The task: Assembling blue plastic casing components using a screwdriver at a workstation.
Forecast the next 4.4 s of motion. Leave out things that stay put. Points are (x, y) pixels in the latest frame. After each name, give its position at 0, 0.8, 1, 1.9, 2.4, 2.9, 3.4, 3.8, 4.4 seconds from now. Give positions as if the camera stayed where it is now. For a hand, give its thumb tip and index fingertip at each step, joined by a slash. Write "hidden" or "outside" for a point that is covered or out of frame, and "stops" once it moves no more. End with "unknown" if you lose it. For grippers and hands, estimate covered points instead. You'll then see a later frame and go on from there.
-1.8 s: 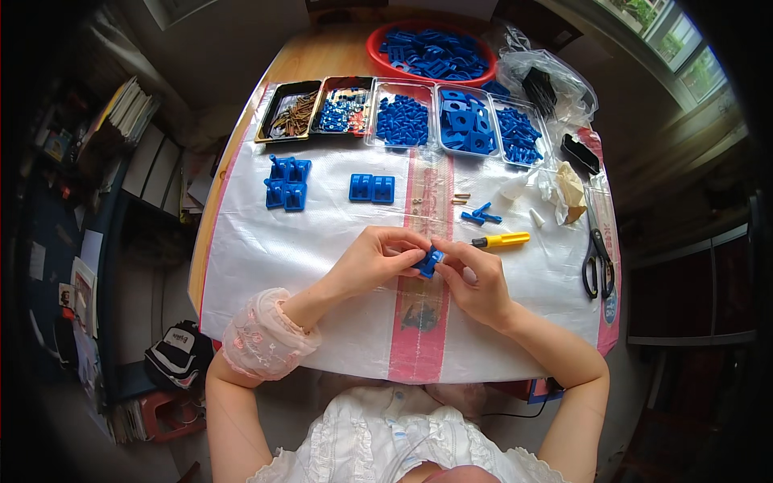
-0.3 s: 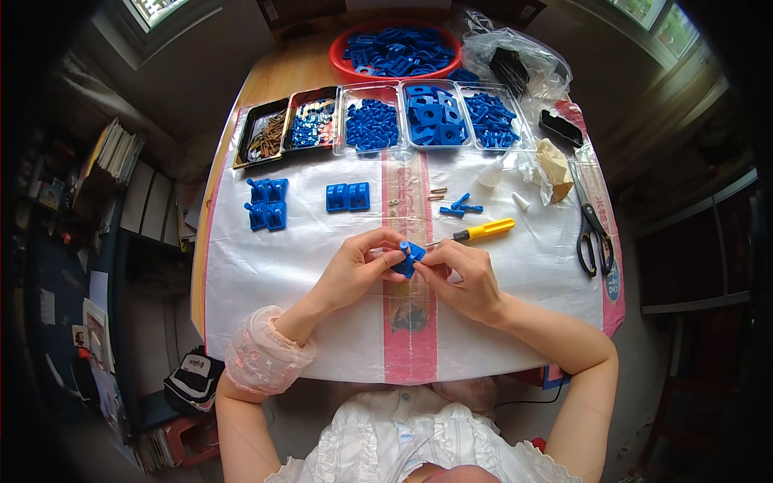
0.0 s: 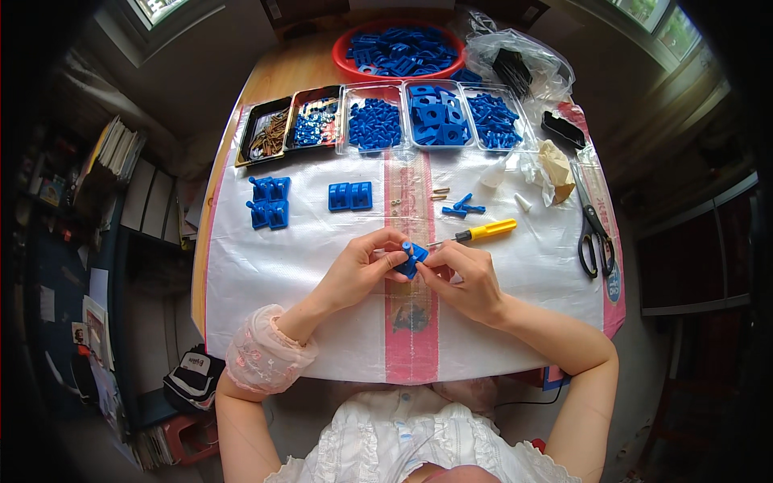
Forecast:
left hand: (404, 254)/(412, 249) (404, 254)/(411, 248) (403, 252)/(410, 247) (390, 239)/(402, 233) (390, 237)/(403, 232) (396, 244)/(404, 235) (399, 248)/(406, 240) (397, 250)/(405, 243) (403, 257)/(411, 245)

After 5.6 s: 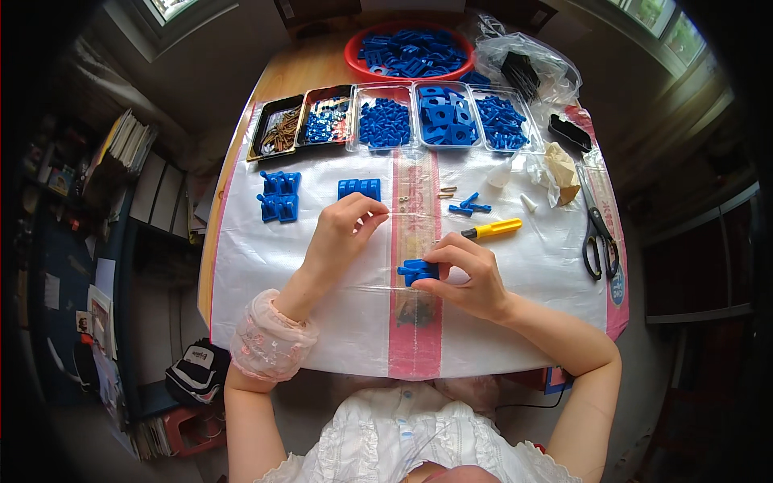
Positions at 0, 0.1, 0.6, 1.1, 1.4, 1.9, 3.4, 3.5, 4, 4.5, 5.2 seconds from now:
tiny metal nut: hidden hidden hidden hidden hidden (396, 228) (419, 264) hidden hidden hidden hidden
left hand: (384, 217)/(384, 210) (388, 218)/(391, 209) (396, 226)/(396, 219) (395, 226)/(391, 220) (394, 226)/(391, 221) (394, 229)/(390, 225) (411, 268)/(418, 264) (410, 268)/(419, 262) (410, 283)/(427, 252) (418, 279)/(426, 250) (419, 274)/(426, 252)

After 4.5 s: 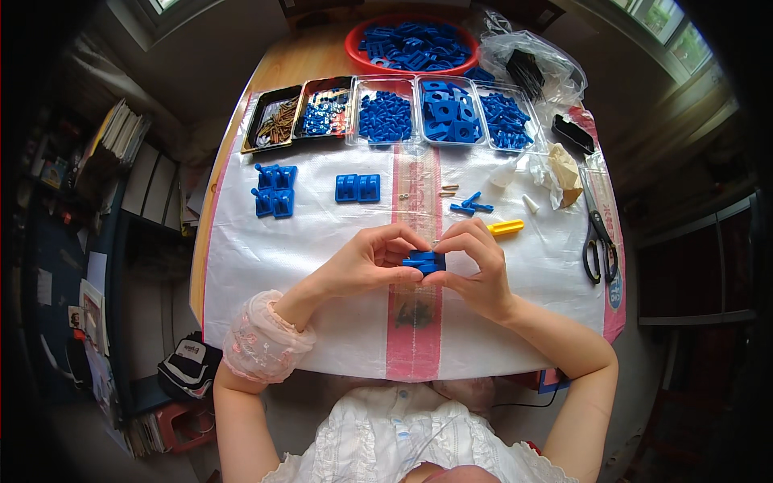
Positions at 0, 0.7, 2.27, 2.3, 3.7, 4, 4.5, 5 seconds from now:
blue plastic casing with lever: (425, 262) (423, 261) (402, 220) (402, 218) (385, 211) stops
yellow-handled screwdriver: (493, 229) (493, 229) (455, 231) (453, 232) (438, 242) stops
left hand: (418, 279)/(427, 250) (419, 275)/(426, 251) (396, 223)/(398, 211) (397, 223)/(398, 211) (392, 221)/(380, 207) stops
right hand: (425, 284)/(441, 252) (422, 281)/(437, 252) (451, 241)/(461, 221) (450, 243)/(461, 223) (437, 255)/(444, 236) (440, 256)/(452, 244) (439, 251)/(449, 241) (440, 254)/(449, 248)

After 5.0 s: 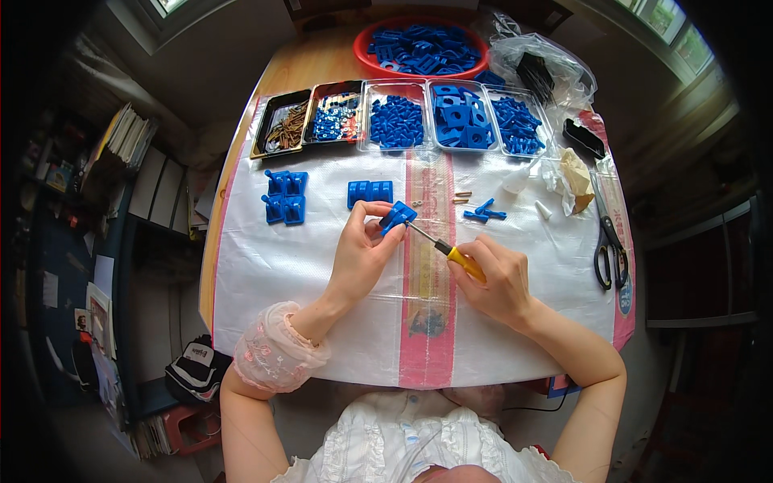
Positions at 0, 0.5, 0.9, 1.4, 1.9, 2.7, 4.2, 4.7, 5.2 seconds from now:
left hand: (403, 228)/(392, 215) (404, 228)/(392, 216) (404, 229)/(393, 216) (403, 227)/(392, 216) (404, 230)/(394, 217) (403, 228)/(395, 216) (392, 215)/(394, 215) stops
right hand: (454, 262)/(463, 256) (454, 258)/(461, 240) (454, 264)/(462, 252) (453, 260)/(460, 240) (454, 265)/(459, 249) (454, 264)/(457, 252) (456, 257)/(465, 249) stops

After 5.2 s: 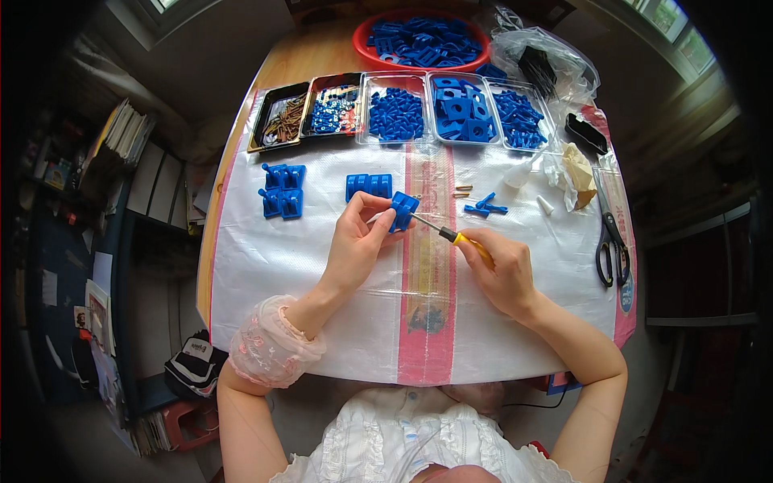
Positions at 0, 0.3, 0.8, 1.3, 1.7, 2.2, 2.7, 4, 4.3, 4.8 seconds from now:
left hand: (391, 209)/(393, 206) (392, 209)/(392, 206) (392, 210)/(393, 207) (393, 209)/(393, 206) (393, 210)/(393, 206) (393, 209)/(393, 206) (394, 210)/(394, 207) (400, 213)/(398, 188) stops

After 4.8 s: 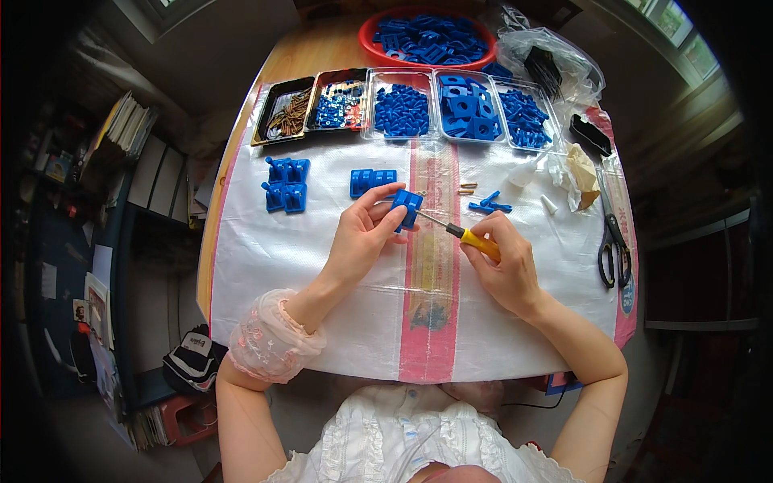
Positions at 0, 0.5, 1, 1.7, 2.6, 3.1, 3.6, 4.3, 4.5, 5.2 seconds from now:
blue plastic casing with lever: (406, 209) (407, 209) (406, 207) (407, 208) (408, 207) (400, 205) (405, 215) (407, 220) (405, 222) (401, 228)
left hand: (404, 209)/(405, 186) (408, 212)/(407, 187) (406, 211)/(403, 190) (407, 212)/(406, 192) (408, 215)/(408, 191) (394, 201)/(401, 184) (404, 209)/(407, 189) (404, 209)/(415, 202) (404, 209)/(414, 206) (405, 216)/(416, 215)
right hand: (465, 244)/(475, 230) (465, 243)/(473, 234) (463, 247)/(473, 237) (463, 247)/(472, 236) (462, 249)/(467, 239) (467, 243)/(476, 226) (466, 247)/(473, 230) (468, 248)/(474, 230) (466, 248)/(473, 232) (462, 253)/(464, 251)

